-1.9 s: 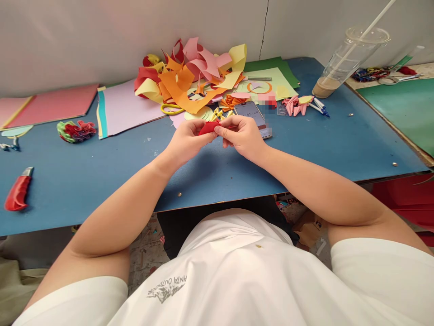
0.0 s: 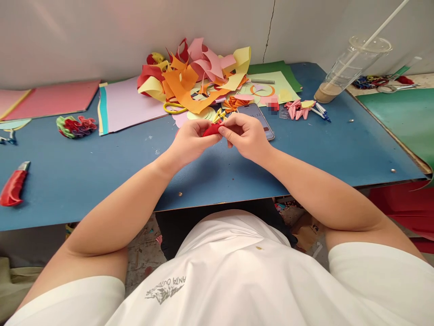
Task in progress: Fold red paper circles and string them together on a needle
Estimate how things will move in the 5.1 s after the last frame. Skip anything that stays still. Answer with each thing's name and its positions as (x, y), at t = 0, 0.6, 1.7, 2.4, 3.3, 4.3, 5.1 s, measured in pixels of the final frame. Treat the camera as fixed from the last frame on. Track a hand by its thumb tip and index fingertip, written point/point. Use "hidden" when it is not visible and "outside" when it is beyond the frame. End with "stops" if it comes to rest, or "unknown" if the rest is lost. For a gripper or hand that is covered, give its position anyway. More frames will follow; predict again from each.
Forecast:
left hand: (223, 139)/(210, 141) (226, 141)/(208, 142) (225, 139)/(214, 131) (223, 138)/(213, 133) (228, 138)/(218, 134) (228, 139)/(216, 135) (221, 136)/(217, 137)

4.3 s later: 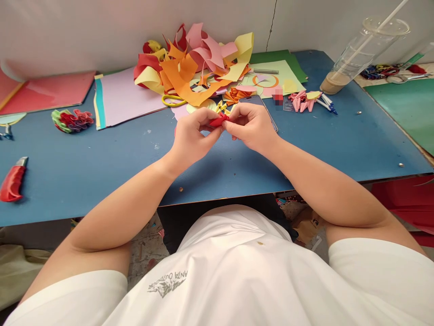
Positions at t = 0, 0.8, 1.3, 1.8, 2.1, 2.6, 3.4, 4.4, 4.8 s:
left hand: (230, 132)/(217, 129) (222, 130)/(218, 131) (217, 130)/(215, 134) (219, 127)/(219, 133) (219, 128)/(217, 134) (218, 131)/(214, 134) (221, 123)/(211, 121) (225, 126)/(219, 114) (228, 130)/(222, 118)
right hand: (219, 126)/(232, 127) (216, 125)/(223, 128) (222, 128)/(229, 132) (223, 126)/(231, 130) (222, 127)/(229, 130) (220, 127)/(227, 131) (222, 138)/(227, 128) (212, 124)/(227, 127) (212, 127)/(221, 125)

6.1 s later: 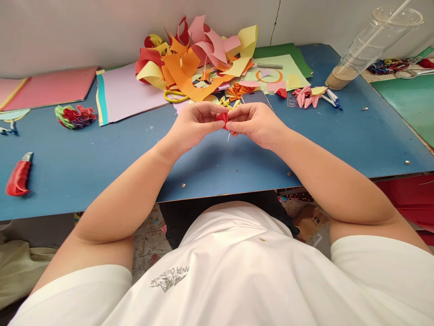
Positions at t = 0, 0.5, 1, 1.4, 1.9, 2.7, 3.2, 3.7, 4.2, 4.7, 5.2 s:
left hand: (229, 129)/(229, 115) (231, 126)/(227, 120) (232, 126)/(226, 116) (230, 124)/(223, 117) (232, 124)/(227, 116) (228, 121)/(227, 120) (224, 123)/(227, 122) (220, 123)/(227, 122) (219, 123)/(229, 118) (222, 125)/(230, 120) (227, 125)/(230, 119)
right hand: (215, 131)/(224, 120) (218, 132)/(227, 122) (213, 131)/(227, 124) (213, 129)/(225, 126) (210, 121)/(227, 121) (217, 127)/(229, 127) (225, 122)/(228, 127) (224, 122)/(226, 127) (222, 119)/(228, 128) (224, 122)/(231, 127) (223, 118)/(230, 122)

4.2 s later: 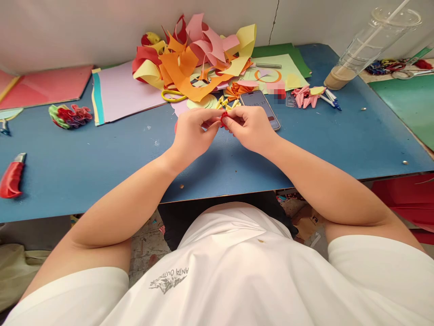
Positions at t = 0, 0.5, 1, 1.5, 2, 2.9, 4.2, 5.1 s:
left hand: (218, 123)/(227, 119) (220, 126)/(228, 120) (226, 125)/(228, 119) (230, 123)/(225, 112) (228, 126)/(218, 117) (223, 122)/(214, 110) (229, 125)/(213, 107) (229, 127)/(214, 108)
right hand: (221, 120)/(227, 129) (222, 122)/(230, 127) (221, 119)/(228, 122) (216, 114)/(228, 114) (217, 118)/(226, 117) (223, 105)/(226, 90) (218, 109)/(227, 121) (217, 121)/(228, 123)

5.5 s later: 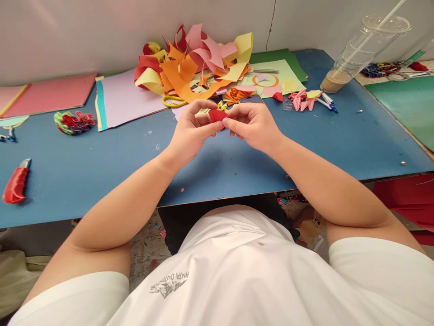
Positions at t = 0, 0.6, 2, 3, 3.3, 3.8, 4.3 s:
left hand: (229, 130)/(213, 111) (229, 132)/(214, 113) (226, 130)/(216, 122) (228, 130)/(214, 110) (226, 130)/(213, 116) stops

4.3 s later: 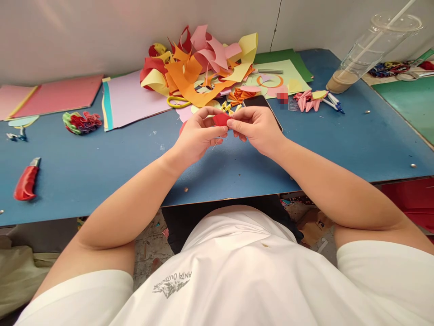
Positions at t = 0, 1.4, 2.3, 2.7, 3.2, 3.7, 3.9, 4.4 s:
left hand: (231, 135)/(219, 116) (230, 132)/(221, 122) (227, 133)/(218, 125) (232, 135)/(222, 130) (226, 133)/(223, 133) (229, 132)/(223, 133) (230, 132)/(224, 132) (233, 131)/(227, 130)

